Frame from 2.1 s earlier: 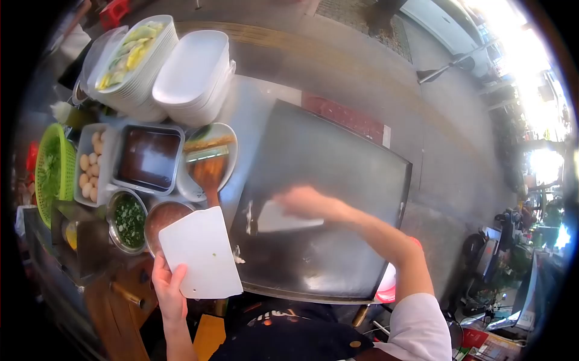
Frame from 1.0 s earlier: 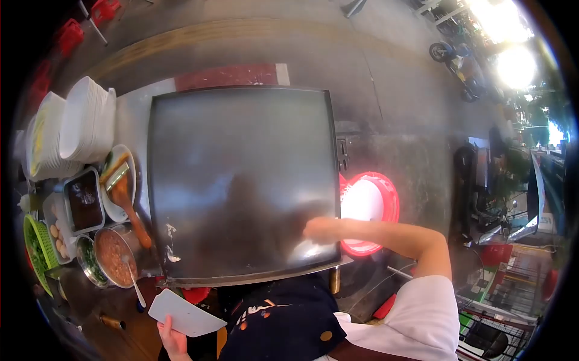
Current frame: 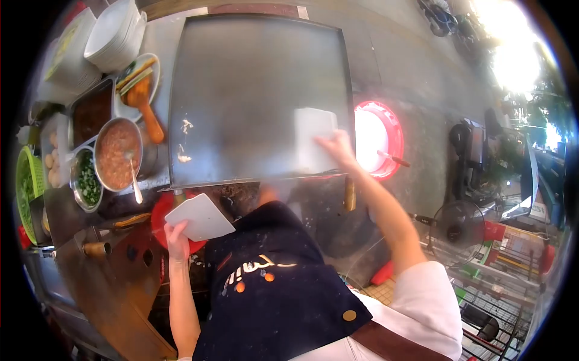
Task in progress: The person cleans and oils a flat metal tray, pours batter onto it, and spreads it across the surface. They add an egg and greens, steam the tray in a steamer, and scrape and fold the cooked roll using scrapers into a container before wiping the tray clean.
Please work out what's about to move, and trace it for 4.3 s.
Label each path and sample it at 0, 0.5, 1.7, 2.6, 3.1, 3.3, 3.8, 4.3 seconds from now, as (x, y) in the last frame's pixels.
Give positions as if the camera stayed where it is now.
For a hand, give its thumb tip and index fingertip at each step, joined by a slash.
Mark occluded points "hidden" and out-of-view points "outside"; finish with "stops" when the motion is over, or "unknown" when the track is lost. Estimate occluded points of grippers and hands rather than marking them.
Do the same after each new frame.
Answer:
white plastic scraper: (315, 139) (315, 102) hidden hidden hidden hidden hidden hidden
wooden-handled oil brush: (140, 95) (140, 95) (140, 95) (117, 77) (104, 91) (165, 64) (227, 99) (189, 84)
right hand: (315, 140)/(316, 140) (319, 95)/(326, 89) (157, 279)/(124, 282) (94, 94)/(87, 96) (88, 99)/(87, 98) (150, 62)/(148, 62) (234, 97)/(223, 100) (190, 85)/(180, 86)

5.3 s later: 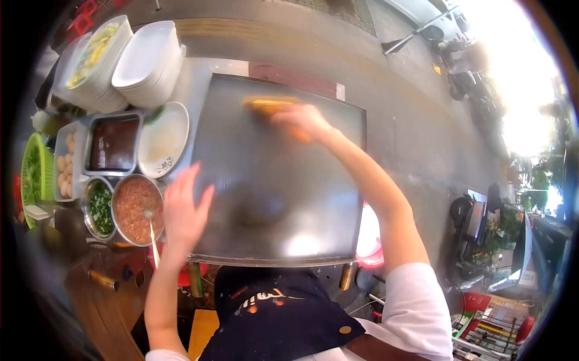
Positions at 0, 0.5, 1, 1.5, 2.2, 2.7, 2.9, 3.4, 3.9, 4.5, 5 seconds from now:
wooden-handled oil brush: (277, 112) (371, 147) (216, 248) (293, 248) (302, 104) (348, 141) (337, 217) (262, 242) (275, 101) (320, 149) (167, 148)
left hand: (209, 190)/(196, 167) (203, 264)/(193, 259) (201, 264)/(195, 264) (201, 268)/(195, 267) (200, 265)/(189, 257) (202, 267)/(195, 259) (200, 262)/(189, 256) (200, 267)/(194, 266) (201, 264)/(192, 258) (200, 262)/(192, 264) (200, 266)/(194, 266)
right hand: (291, 125)/(277, 120) (373, 139)/(370, 137) (218, 249)/(215, 246) (300, 246)/(298, 239) (309, 115)/(303, 109) (357, 147)/(353, 142) (345, 236)/(341, 228) (265, 247)/(264, 236) (272, 79)/(274, 78) (323, 153)/(317, 145) (261, 215)/(251, 203)

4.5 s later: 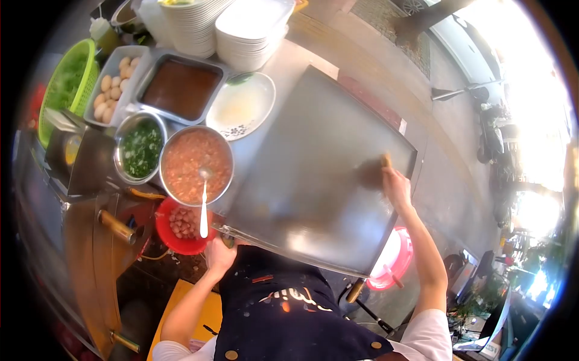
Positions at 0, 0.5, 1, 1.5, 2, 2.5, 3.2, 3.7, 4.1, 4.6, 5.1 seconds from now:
square metal tray with two handles: (321, 176) (332, 172) (336, 187) (334, 186) (336, 190) (336, 190) (324, 173) (362, 180) (350, 198) (329, 187) (361, 139)
wooden-handled oil brush: (380, 171) (244, 115) stops
long-handled metal ladle: (392, 274) (392, 274) (383, 274) (387, 290) (394, 309) (375, 286) (382, 273) (378, 276) stops
left hand: (237, 239)/(225, 238) (234, 243)/(226, 241) (245, 248)/(239, 248) (234, 253)/(218, 249) (276, 176)/(276, 155) (294, 231)/(291, 216) (235, 247)/(222, 238) (262, 282)/(254, 280) (266, 328)/(259, 332) (298, 352)/(289, 342) (242, 289)/(236, 287)
right hand: (386, 176)/(384, 168) (321, 212)/(319, 199) (387, 284)/(384, 277) (392, 312)/(395, 301) (395, 344)/(398, 334) (370, 344)/(379, 332) (382, 316)/(387, 309) (412, 311)/(412, 314) (417, 327)/(421, 317) (351, 306)/(351, 306) (394, 298)/(393, 300)

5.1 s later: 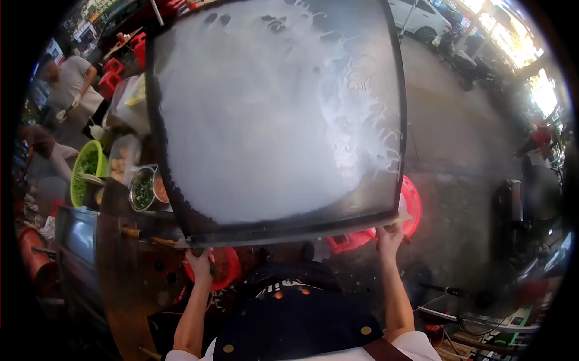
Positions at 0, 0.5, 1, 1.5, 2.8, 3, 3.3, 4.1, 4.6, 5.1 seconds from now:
square metal tray with two handles: (276, 117) (257, 142) (293, 152) (300, 159) (399, 79) (362, 76) (294, 109) (274, 152) (317, 139) (349, 129)
left hand: (209, 246)/(205, 245) (176, 260)/(167, 246) (152, 186)/(164, 191) (189, 229)/(190, 228) (242, 155)/(238, 155) (216, 187)/(207, 183) (208, 273)/(192, 250) (163, 210)/(168, 204) (219, 228)/(216, 230) (261, 241)/(258, 243)
right hand: (379, 221)/(381, 225) (339, 250)/(340, 253) (423, 222)/(414, 225) (409, 225)/(399, 226) (437, 233)/(433, 240) (407, 215)/(406, 215) (359, 225)/(357, 228) (372, 253)/(373, 254) (416, 200)/(410, 200) (412, 270)/(422, 246)

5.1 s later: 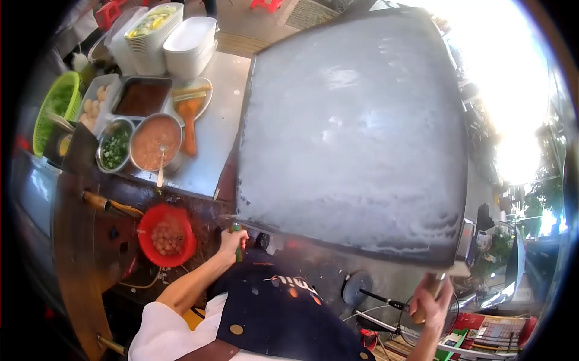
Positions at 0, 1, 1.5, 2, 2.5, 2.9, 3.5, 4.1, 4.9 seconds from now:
square metal tray with two handles: (353, 140) (270, 153) (271, 151) (287, 134) (277, 145) (272, 153) stops
egg: hidden hidden hidden (89, 101) (112, 94) (301, 147) (355, 147) (332, 141) (231, 131)
left hand: (246, 234)/(244, 236) (199, 224)/(194, 223) (198, 224)/(194, 222) (206, 229)/(202, 219) (201, 222)/(198, 217) (115, 219)/(129, 212) (169, 221)/(168, 222) (248, 163)/(239, 138) (216, 211)/(210, 192)
right hand: (421, 291)/(428, 274) (333, 244)/(342, 245) (167, 156)/(171, 158) (90, 106)/(86, 107) (110, 88)/(109, 96) (306, 136)/(299, 139) (352, 150)/(356, 142) (324, 143)/(331, 133) (224, 137)/(228, 121)

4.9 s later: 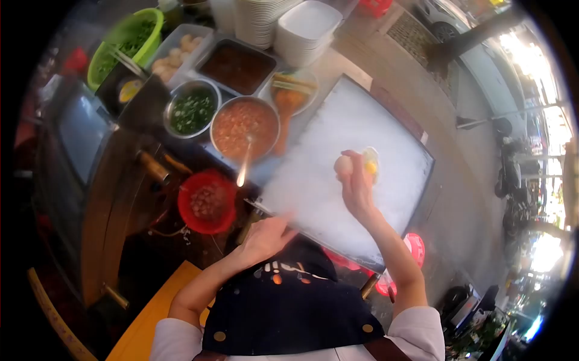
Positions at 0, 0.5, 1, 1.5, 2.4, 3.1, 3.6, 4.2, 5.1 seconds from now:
square metal tray with two handles: (348, 171) (348, 171) (353, 173) (354, 176) (348, 174) (351, 175) (259, 149) (52, 202) (38, 140)
metal spoon: (245, 162) (318, 165) (377, 170) (371, 189) (383, 171) (264, 149) (264, 149) (264, 149) hidden
left hand: (294, 235)/(294, 212) (258, 232)/(248, 219) (265, 222)/(257, 207) (270, 221)/(262, 208) (262, 221)/(253, 209) (264, 223)/(257, 217) (203, 314)/(196, 312) (90, 317)/(87, 321) (92, 316)/(96, 321)
right hand: (335, 171)/(344, 153) (259, 163)/(260, 157) (383, 182)/(383, 184) (379, 201)/(375, 203) (386, 186)/(387, 188) (366, 280)/(367, 278) (376, 273)/(377, 271) (180, 121)/(187, 125) (48, 100)/(37, 102)

